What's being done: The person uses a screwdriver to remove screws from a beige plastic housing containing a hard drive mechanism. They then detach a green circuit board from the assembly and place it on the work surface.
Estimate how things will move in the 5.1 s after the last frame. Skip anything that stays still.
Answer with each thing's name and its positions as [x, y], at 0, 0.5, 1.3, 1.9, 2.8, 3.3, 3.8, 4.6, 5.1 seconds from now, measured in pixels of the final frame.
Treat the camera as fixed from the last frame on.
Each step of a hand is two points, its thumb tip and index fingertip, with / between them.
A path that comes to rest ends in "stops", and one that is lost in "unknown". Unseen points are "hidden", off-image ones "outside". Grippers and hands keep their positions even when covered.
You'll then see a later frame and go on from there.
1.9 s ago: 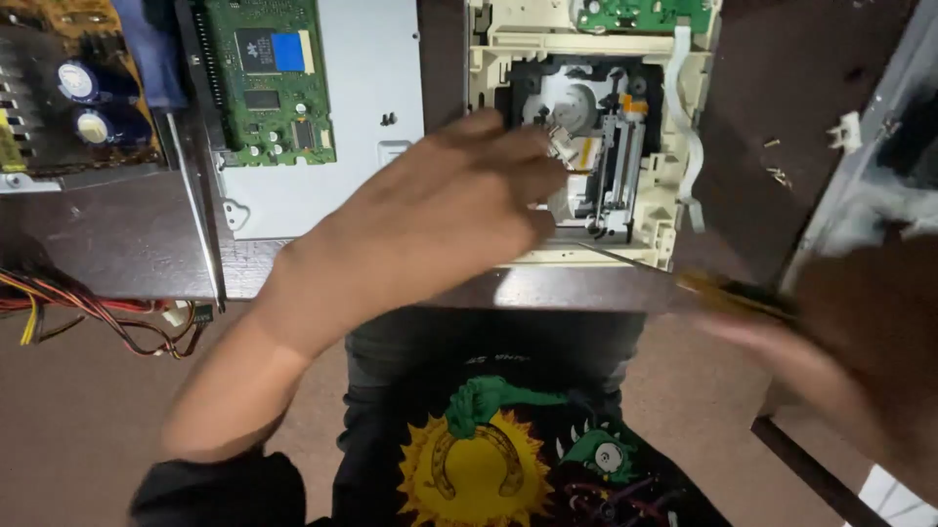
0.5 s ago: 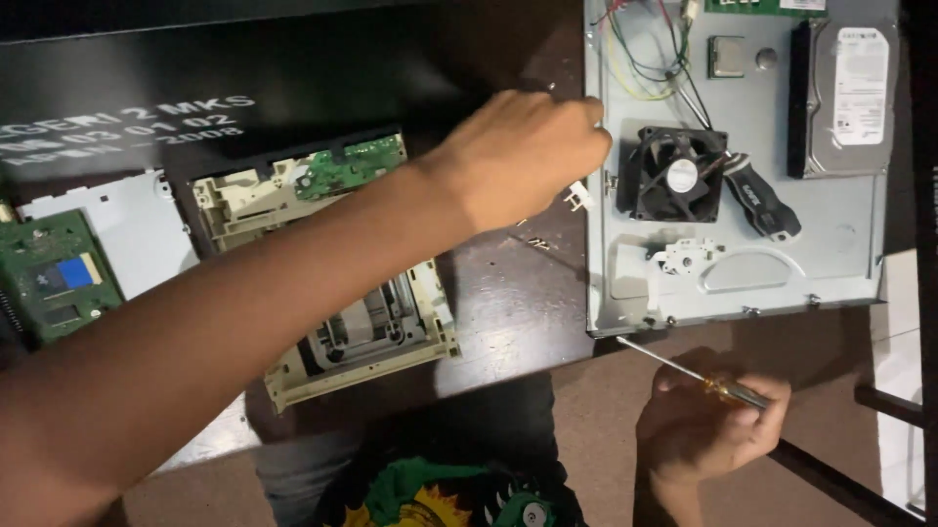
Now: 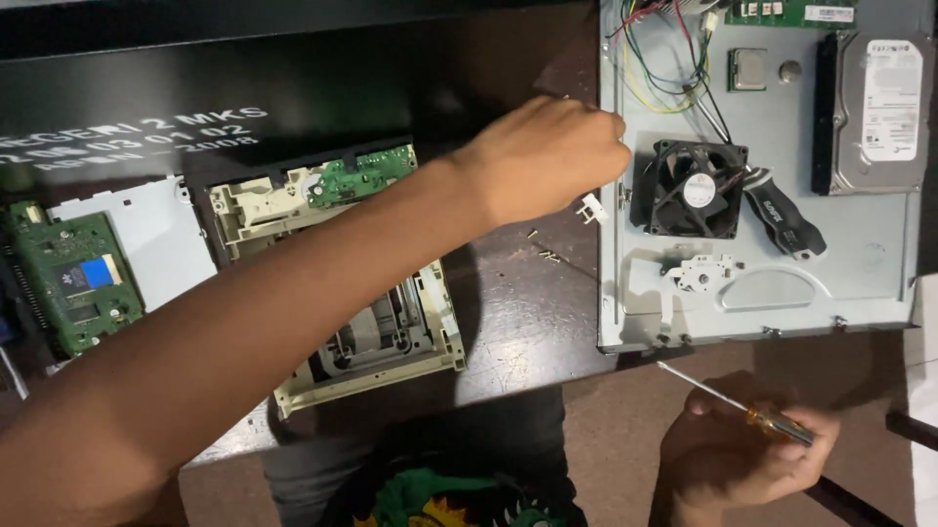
small amber-handled screwdriver: [747, 411] [696, 434] [528, 395] [433, 391] [461, 400] [438, 403] [440, 402] [455, 392] [434, 387]
left hand: [550, 151]/[563, 168] [377, 297]/[377, 333] [360, 328]/[353, 354] [385, 346]/[367, 363] [371, 350]/[355, 370] [365, 352]/[343, 378] [368, 354]/[377, 344] [378, 358]/[371, 353] [375, 359]/[369, 350]
right hand: [787, 443]/[773, 408] [723, 431]/[722, 370] [558, 422]/[570, 376] [440, 404]/[464, 378] [477, 447]/[454, 378] [448, 437]/[439, 398] [453, 466]/[467, 437] [479, 451]/[462, 417] unknown

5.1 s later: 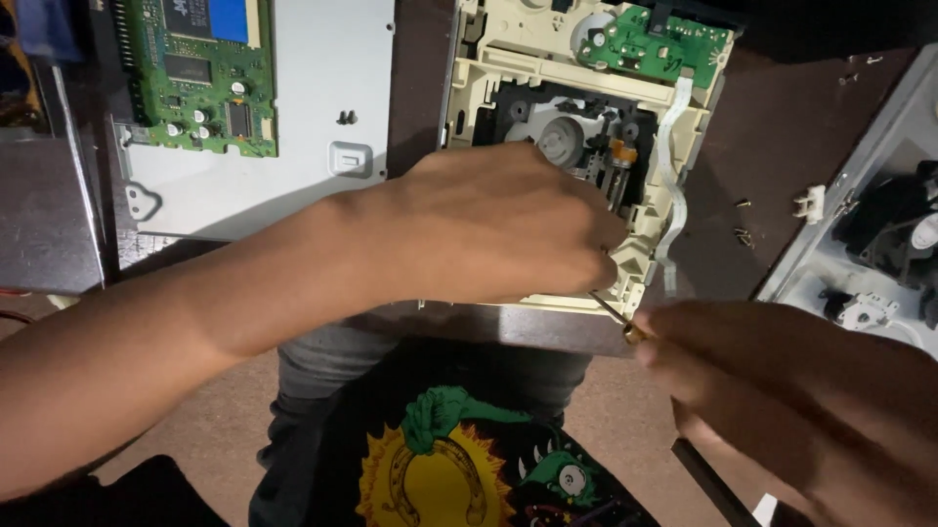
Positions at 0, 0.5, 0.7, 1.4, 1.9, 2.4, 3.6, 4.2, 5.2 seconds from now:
small amber-handled screwdriver: [645, 344] [641, 337] [650, 331] [647, 339] [652, 328] [645, 335] [647, 325] [651, 351] hidden
left hand: [537, 274]/[540, 263] [592, 305]/[591, 307] [581, 264]/[598, 293] [589, 279]/[590, 304] [592, 274]/[613, 303] [597, 333]/[622, 315] [557, 241]/[558, 286] [545, 266]/[540, 300] [553, 290]/[562, 327]

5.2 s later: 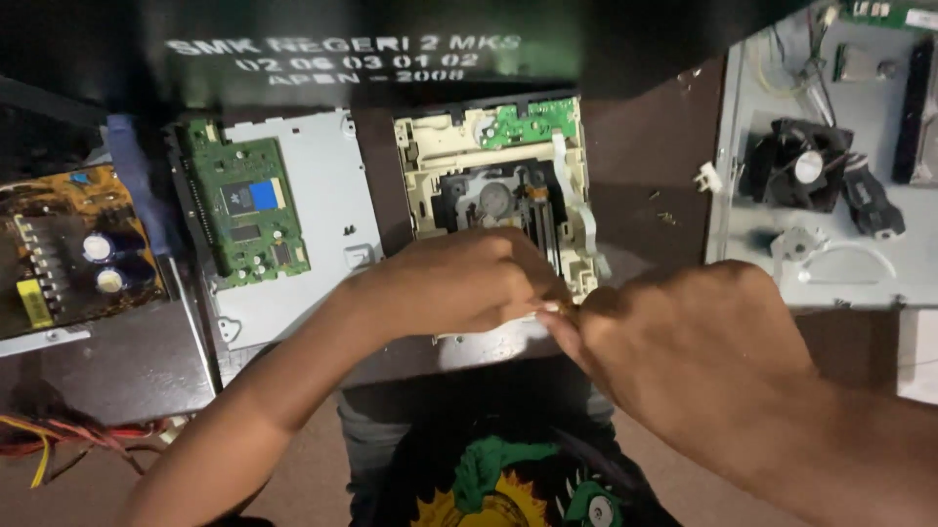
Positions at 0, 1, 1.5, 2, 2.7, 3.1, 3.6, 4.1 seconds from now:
small amber-handled screwdriver: hidden [689, 295] [610, 261] stops
small white plastic clip: [708, 177] [708, 177] [708, 177] [708, 177] [708, 189] [565, 253] [555, 248] [552, 216]
left hand: [521, 303]/[536, 328] [535, 275]/[542, 280] [476, 225]/[487, 214] [493, 264]/[506, 220] [490, 259]/[488, 233] [567, 267]/[555, 244] [562, 264]/[560, 250] [549, 241]/[560, 219]
right hand: [545, 346]/[669, 392] [727, 326]/[731, 365] [606, 302]/[637, 308] [732, 230]/[716, 216] [716, 208]/[704, 181] [574, 279]/[576, 242] [570, 283]/[581, 265] [561, 241]/[564, 221]

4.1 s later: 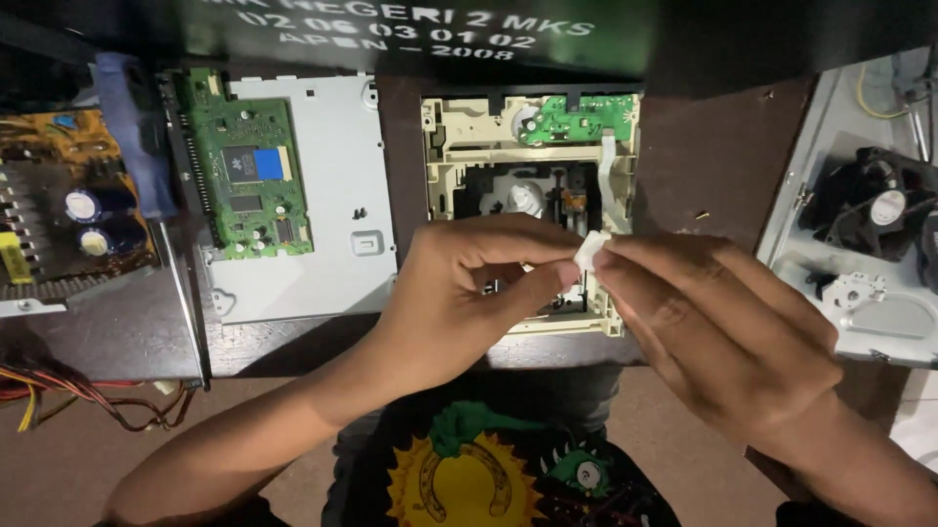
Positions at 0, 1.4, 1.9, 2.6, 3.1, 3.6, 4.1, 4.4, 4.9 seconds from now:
small white plastic clip: [589, 252] [568, 239] [569, 251] [565, 250] [564, 236] stops
left hand: [579, 276]/[598, 254] [533, 258]/[544, 221] [541, 264]/[535, 261] [551, 259]/[544, 252] [552, 255]/[547, 249] [552, 266]/[556, 244] [501, 265]/[495, 219] [482, 281]/[475, 245] [494, 305]/[488, 262]
right hand: [593, 273]/[601, 256] [564, 267]/[587, 250] [558, 296]/[580, 264] [569, 293]/[580, 260] [719, 311]/[721, 302] [806, 303]/[809, 296] [931, 310]/[926, 308] [871, 318]/[901, 285] [829, 310]/[879, 284]

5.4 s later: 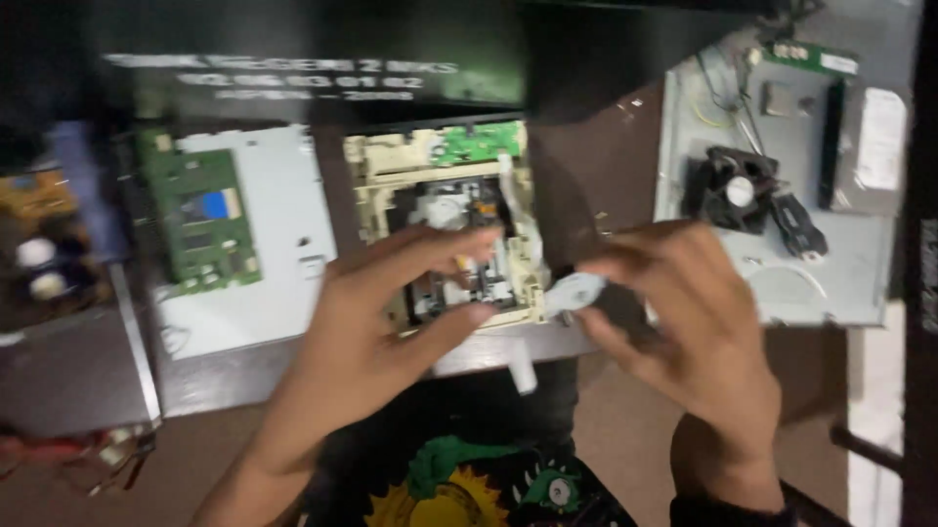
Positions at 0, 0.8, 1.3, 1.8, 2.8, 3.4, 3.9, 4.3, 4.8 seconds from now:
metal spindle motor plate with ribbon cable: [573, 293] [441, 197] [453, 210] [459, 214] [456, 207] [445, 206] [445, 201] [453, 209] [444, 201]
left hand: [488, 308]/[486, 228] [432, 200]/[438, 154] [409, 214]/[423, 202] [407, 216]/[423, 216] [417, 212]/[417, 228] [417, 228]/[418, 231] [426, 223]/[413, 224] [441, 257]/[434, 201] [429, 230]/[433, 214]
right hand: [581, 305]/[593, 269] [460, 207]/[465, 173] [465, 218]/[468, 188] [470, 215]/[468, 184] [468, 216]/[476, 186] [478, 241]/[464, 215] [467, 254]/[459, 216] [599, 232]/[604, 218] [486, 201]/[489, 200]

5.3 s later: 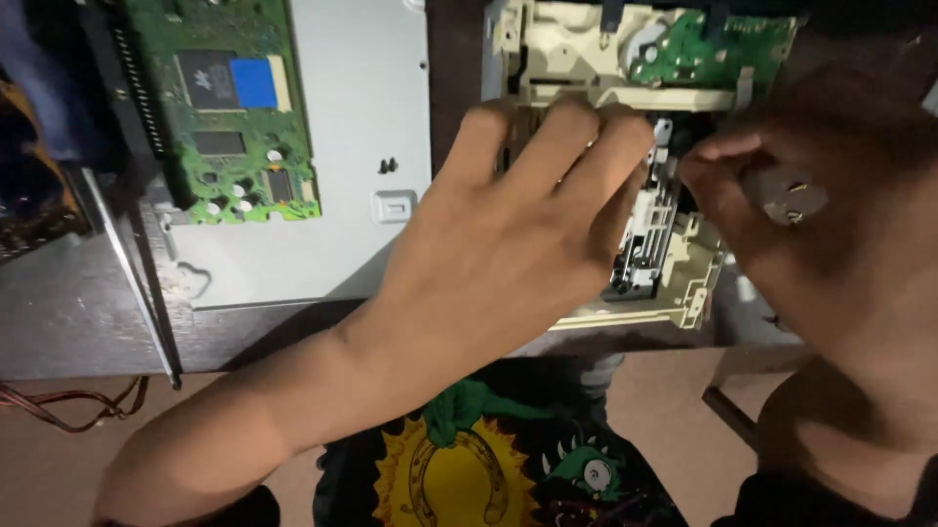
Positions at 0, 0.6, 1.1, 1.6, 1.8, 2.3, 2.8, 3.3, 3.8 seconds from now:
small amber-handled screwdriver: [700, 285] [700, 285] [700, 285] [700, 285] [700, 285] [700, 285] [700, 285] [718, 274] [901, 341]
metal spindle motor plate with ribbon cable: [655, 143] hidden hidden hidden hidden [635, 147] [611, 152] stops
left hand: [618, 179]/[583, 180] [606, 167]/[587, 178] [609, 176]/[575, 163] [587, 222]/[565, 198] [607, 198]/[584, 181] [604, 195]/[630, 149] [620, 237]/[680, 143] [554, 213]/[543, 152] [514, 195]/[525, 189]
right hand: [686, 154]/[702, 157] [677, 132]/[690, 169] [661, 130]/[686, 172] [678, 140]/[684, 164] [683, 129]/[679, 161] [870, 307]/[854, 276] [930, 316]/[895, 330] [730, 295]/[731, 290] [898, 369]/[898, 339]

